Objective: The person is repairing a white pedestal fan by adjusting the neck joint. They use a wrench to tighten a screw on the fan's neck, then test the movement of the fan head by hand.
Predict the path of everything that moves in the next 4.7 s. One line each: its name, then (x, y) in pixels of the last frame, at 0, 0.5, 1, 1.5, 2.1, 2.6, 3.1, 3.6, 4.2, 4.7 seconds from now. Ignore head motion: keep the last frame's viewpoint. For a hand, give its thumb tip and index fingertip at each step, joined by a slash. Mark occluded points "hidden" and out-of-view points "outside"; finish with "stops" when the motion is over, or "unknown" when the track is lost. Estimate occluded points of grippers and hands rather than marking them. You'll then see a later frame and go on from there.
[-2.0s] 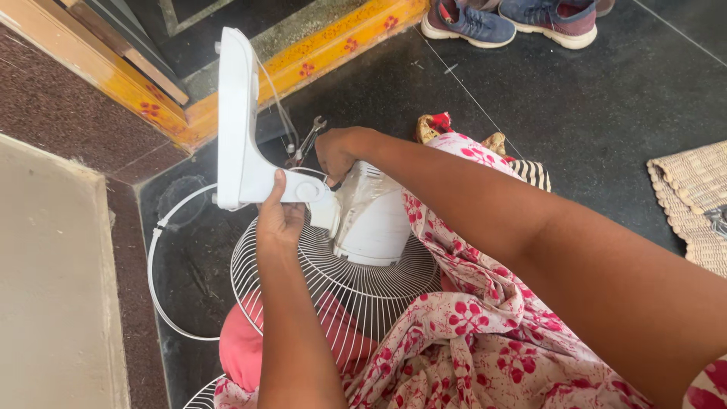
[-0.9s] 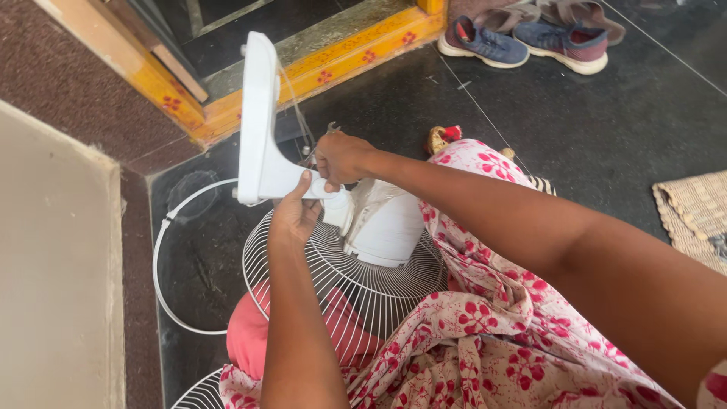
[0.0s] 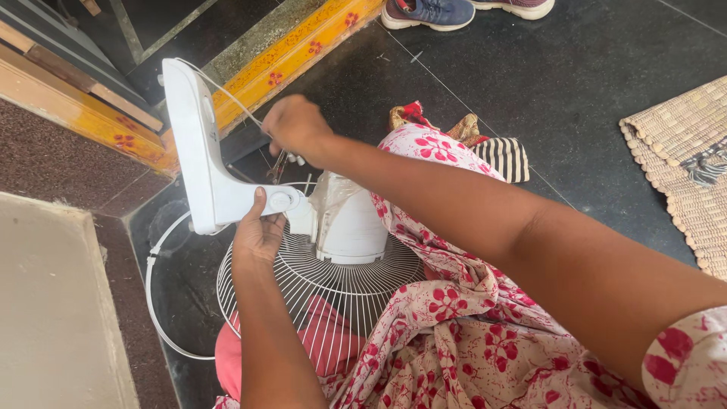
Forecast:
white fan with rear grille: (312, 222) (314, 221) (312, 225) (312, 227) (313, 224) (310, 224) (310, 227) (308, 227) (307, 230) (305, 236)
left hand: (262, 191)/(259, 188) (259, 193)/(255, 192) (260, 191)/(261, 187) (262, 185)/(245, 191) (262, 183)/(247, 188) (259, 179)/(246, 190) (262, 180)/(246, 191) (274, 183)/(264, 183) (260, 189)/(214, 221) (281, 198)/(256, 195)
right hand: (276, 133)/(269, 139) (271, 125)/(271, 130) (301, 183)/(293, 184) (298, 221)/(309, 184) (294, 213)/(290, 181) (294, 209)/(289, 178) (283, 219)/(299, 182) (286, 215)/(278, 179) (284, 217)/(270, 177) (287, 213)/(266, 177)

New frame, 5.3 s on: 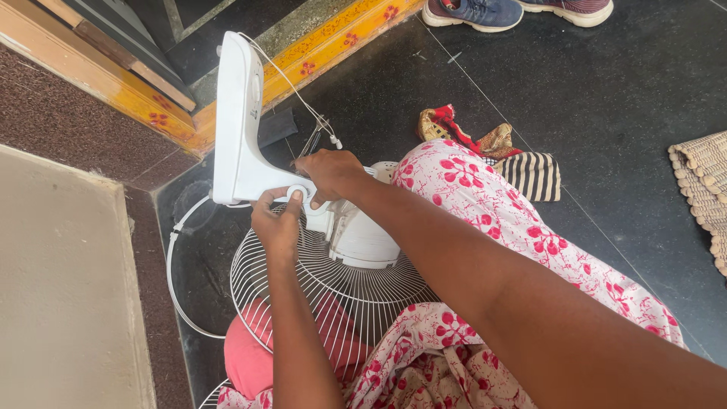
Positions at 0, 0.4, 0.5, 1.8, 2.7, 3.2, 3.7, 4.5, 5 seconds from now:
left hand: (299, 192)/(293, 191) (293, 194)/(289, 193) (292, 193)/(288, 193) (293, 192)/(287, 190) (301, 197)/(295, 192) (304, 204)/(300, 195) (304, 207)/(294, 194) (282, 157)/(225, 156) (268, 177)/(222, 173)
right hand: (317, 209)/(303, 172) (314, 206)/(305, 177) (314, 204)/(306, 177) (320, 191)/(300, 174) (301, 187)/(304, 180) (311, 196)/(320, 190) (310, 200)/(319, 194) (319, 200)/(328, 194) (288, 195)/(303, 179)

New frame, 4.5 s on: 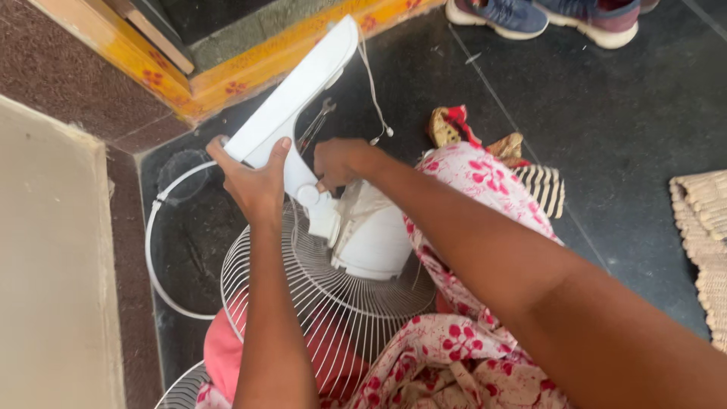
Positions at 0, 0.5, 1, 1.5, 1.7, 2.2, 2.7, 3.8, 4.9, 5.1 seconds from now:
left hand: (286, 142)/(222, 135) (269, 162)/(218, 153) (263, 168)/(215, 161) (278, 160)/(214, 143) (281, 161)/(219, 148) (285, 154)/(256, 159) (289, 162)/(289, 160) (303, 161)/(296, 155) stops
right hand: (321, 191)/(330, 186) (288, 183)/(304, 166) (296, 194)/(306, 174) (298, 192)/(305, 173) (303, 196)/(305, 175) (306, 197)/(309, 169) (315, 173)/(316, 170) (309, 215)/(334, 190) (314, 197)/(332, 185) (319, 176)/(318, 176)

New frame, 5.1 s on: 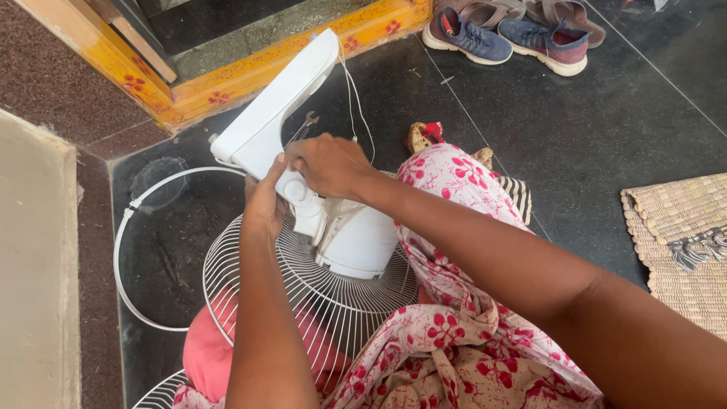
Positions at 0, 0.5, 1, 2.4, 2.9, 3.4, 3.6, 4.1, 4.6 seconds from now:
white fan with rear grille: (318, 227) (317, 228) (320, 223) (347, 160) (331, 173) (333, 200) (337, 205) (336, 232) (353, 225)
left hand: (283, 158)/(275, 156) (283, 160)/(276, 156) (287, 157)/(274, 159) (303, 165)/(303, 161) (335, 176)/(331, 167) (375, 244)/(370, 239) (390, 260)/(381, 250) (268, 178)/(291, 124) (304, 183)/(312, 169)
right hand: (301, 171)/(300, 172) (316, 163)/(321, 164) (316, 194)/(317, 152) (345, 141)/(363, 117) (344, 166)/(349, 159) (359, 203)/(356, 194) (368, 212)/(361, 202) (374, 235)/(362, 232) (377, 243)/(371, 253)

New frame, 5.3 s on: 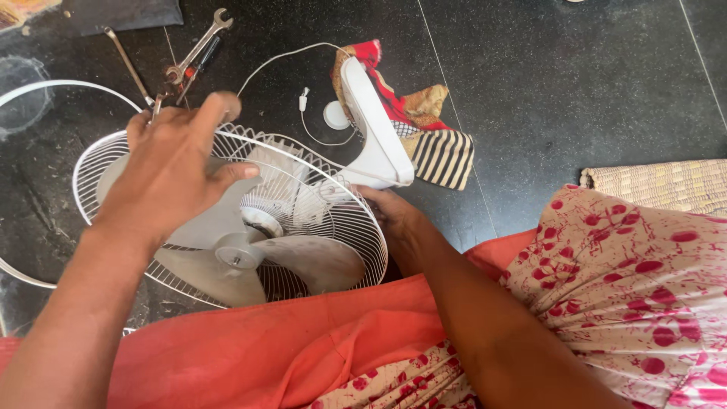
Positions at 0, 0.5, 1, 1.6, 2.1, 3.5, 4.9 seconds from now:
white fan with rear grille: (293, 199) (282, 199) (262, 269) outside (349, 404) (322, 264) (301, 249)
left hand: (254, 177)/(239, 115) (243, 163)/(257, 136) (164, 399)/(182, 344) outside outside (359, 155)/(324, 55) (316, 159)/(312, 95)
right hand: (351, 186)/(345, 193) (336, 171)/(336, 168) (319, 186)/(323, 171) (328, 277)/(322, 215) (360, 292)/(355, 209) (329, 227)/(350, 210) (368, 180)/(391, 180)

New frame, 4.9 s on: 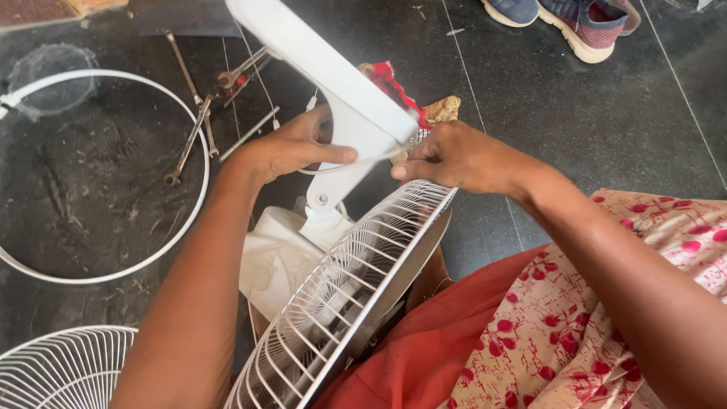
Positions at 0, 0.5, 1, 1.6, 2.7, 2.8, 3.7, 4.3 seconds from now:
white fan with rear grille: (325, 239) (329, 241) (332, 242) (330, 239) (313, 248) (309, 248) (324, 284) (289, 301)
left hand: (350, 158)/(344, 113) (322, 158)/(313, 126) (324, 161)/(316, 129) (311, 173)/(306, 150) (330, 169)/(320, 150) (325, 171)/(317, 155) (319, 190)/(302, 178) (271, 203)/(262, 190)
right hand: (397, 173)/(411, 182) (402, 180)/(413, 183) (373, 99)/(392, 91) (295, 113)/(321, 99) (415, 179)/(407, 211) (379, 268)/(374, 272) (297, 345)/(307, 323) (250, 406)/(252, 353)

